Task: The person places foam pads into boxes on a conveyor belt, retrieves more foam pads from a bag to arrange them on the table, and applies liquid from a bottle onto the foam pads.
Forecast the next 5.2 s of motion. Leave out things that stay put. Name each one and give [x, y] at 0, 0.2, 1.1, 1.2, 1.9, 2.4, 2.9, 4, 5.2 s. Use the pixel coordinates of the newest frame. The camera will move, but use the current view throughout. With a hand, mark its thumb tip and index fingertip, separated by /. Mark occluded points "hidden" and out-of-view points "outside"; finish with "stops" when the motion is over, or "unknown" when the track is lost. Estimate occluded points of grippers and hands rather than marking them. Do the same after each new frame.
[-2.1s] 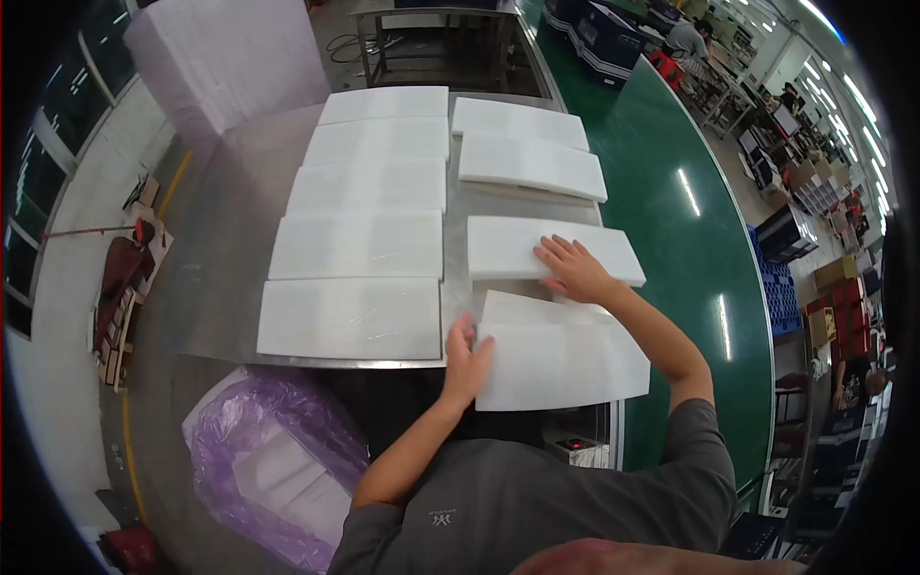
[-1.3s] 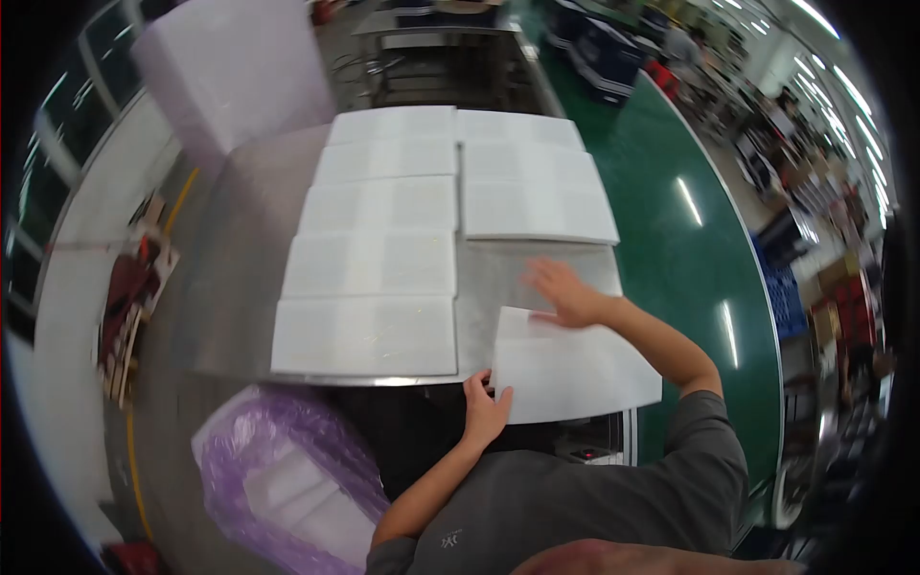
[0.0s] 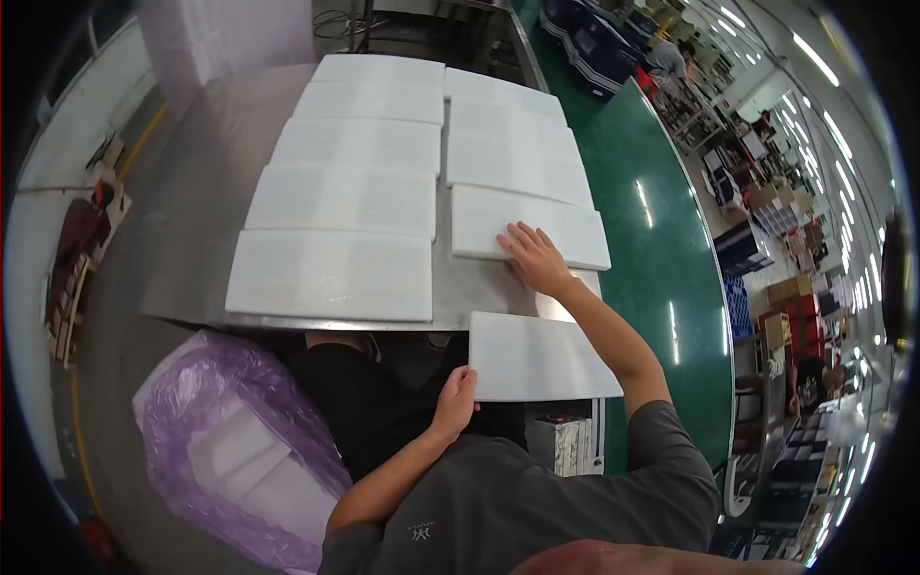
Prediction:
white foam pad: [528, 227] [525, 222] [543, 212] stops
white foam pad: [540, 358] [539, 362] [549, 287] stops
left hand: [469, 374]/[477, 372] [476, 375]/[483, 369] [427, 354]/[438, 358] [415, 351]/[425, 354] [374, 357]/[382, 359] [359, 364]/[367, 365] [351, 372]/[357, 374] [358, 358]/[360, 360] [383, 382]/[383, 381]
right hand: [515, 262]/[501, 237] [514, 251]/[507, 218] [522, 324]/[504, 291] [519, 322]/[502, 287] [546, 254]/[573, 234] [565, 259]/[585, 252] [589, 317]/[613, 323] [578, 312]/[603, 318] [580, 330]/[605, 336]

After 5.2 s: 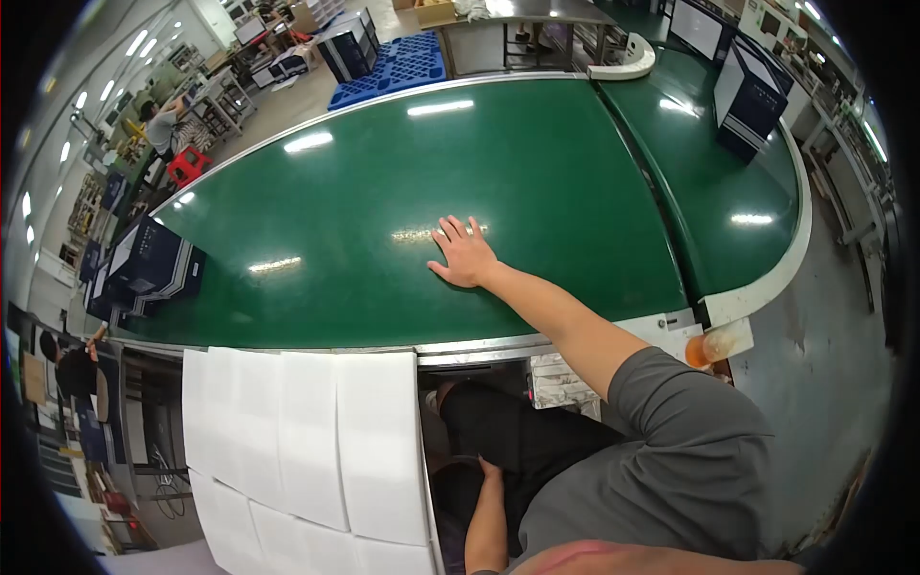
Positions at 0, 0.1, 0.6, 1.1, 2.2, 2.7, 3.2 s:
left hand: [494, 437]/[492, 434] [490, 436]/[488, 433] [487, 433]/[483, 431] [483, 428]/[474, 425] [489, 418]/[491, 417] stops
right hand: [432, 262]/[438, 231] [430, 260]/[436, 229] [430, 244]/[436, 214] [437, 238]/[443, 210] unknown

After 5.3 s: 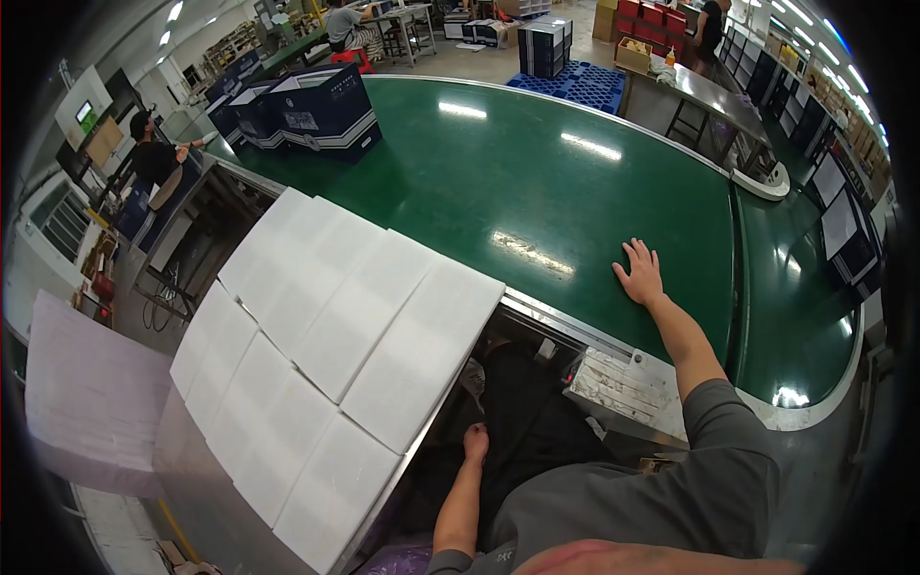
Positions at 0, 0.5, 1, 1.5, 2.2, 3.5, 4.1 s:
left hand: [481, 426]/[483, 425] [482, 426]/[484, 424] [523, 395]/[527, 397] [527, 360]/[533, 365] [490, 431]/[493, 430] unknown

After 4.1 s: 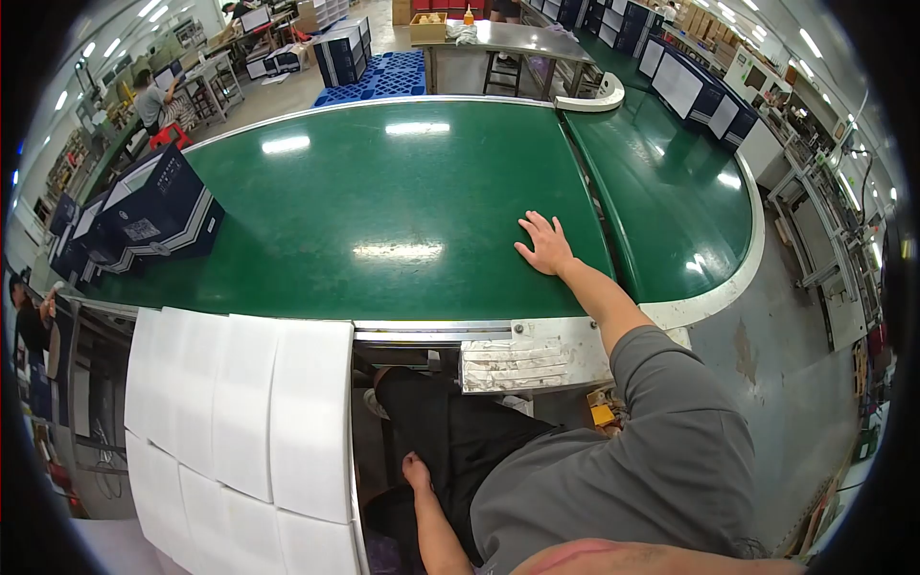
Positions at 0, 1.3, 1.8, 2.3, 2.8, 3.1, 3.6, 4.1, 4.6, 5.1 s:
right hand: [521, 245]/[524, 220] [579, 220]/[597, 206] [584, 218]/[601, 205] [590, 218]/[605, 205] [598, 217]/[610, 206] [603, 216]/[613, 206] [612, 215]/[620, 207] [601, 218]/[592, 235] [625, 220]/[618, 234] [628, 221]/[630, 232]

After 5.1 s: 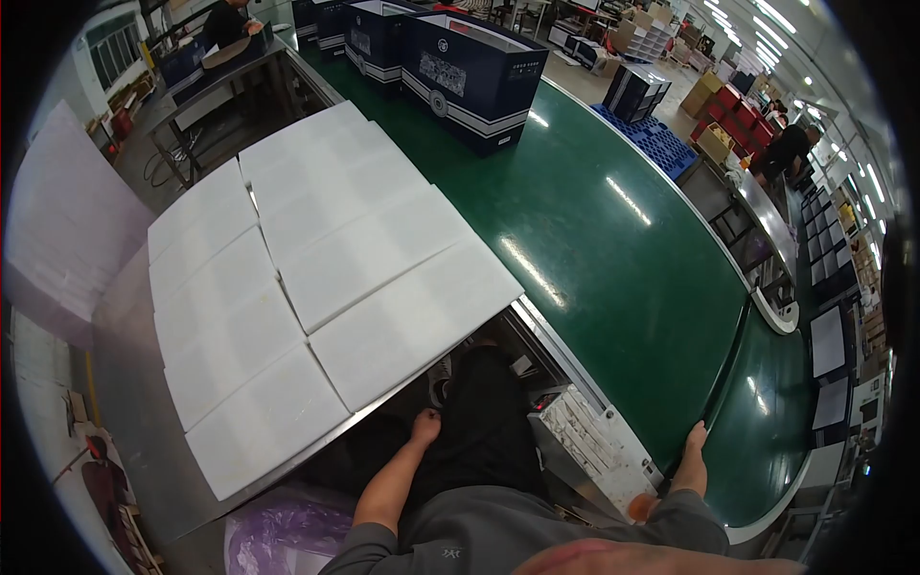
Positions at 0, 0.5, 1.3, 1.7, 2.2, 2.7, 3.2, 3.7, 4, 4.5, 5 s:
left hand: [436, 415]/[437, 415] [437, 413]/[439, 414] [437, 410]/[438, 410] [434, 411]/[435, 411] [433, 410]/[433, 410] [429, 410]/[430, 411] [393, 410]/[395, 410] [385, 401]/[386, 401] [389, 400]/[390, 401] [403, 412]/[404, 411] [407, 413]/[406, 411]
right hand: [700, 416]/[692, 426] [703, 419]/[697, 431] [704, 418]/[701, 429] [701, 421]/[700, 431] [704, 422]/[702, 431] [711, 430]/[709, 438] [701, 445]/[695, 450] [697, 445]/[698, 450] [693, 356]/[697, 366] [536, 228]/[562, 223] [538, 258]/[563, 249]

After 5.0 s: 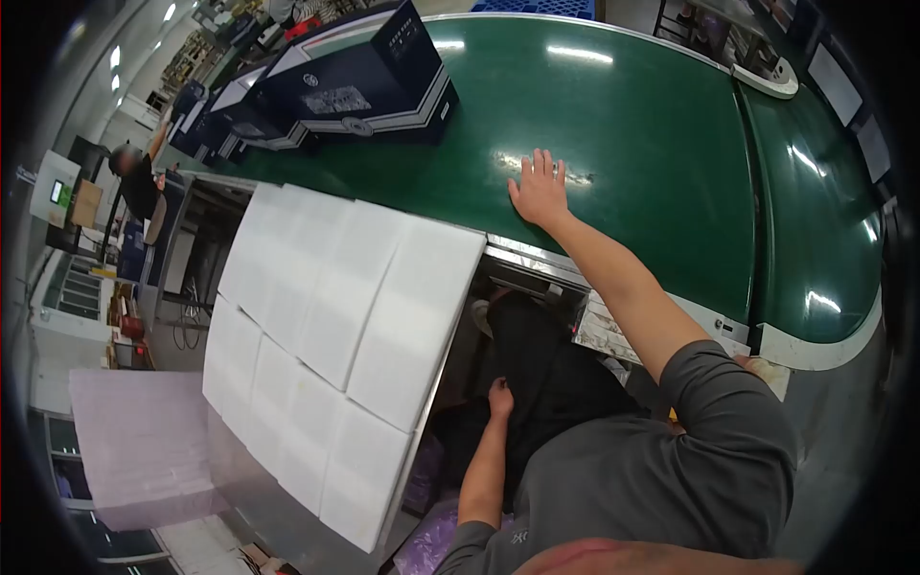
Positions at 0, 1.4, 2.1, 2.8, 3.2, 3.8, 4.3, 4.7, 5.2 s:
left hand: [502, 380]/[501, 378] [501, 366]/[504, 364] [512, 356]/[516, 354] [516, 361]/[519, 360] [517, 363]/[519, 361] [507, 368]/[510, 365] [508, 367]/[511, 366] unknown

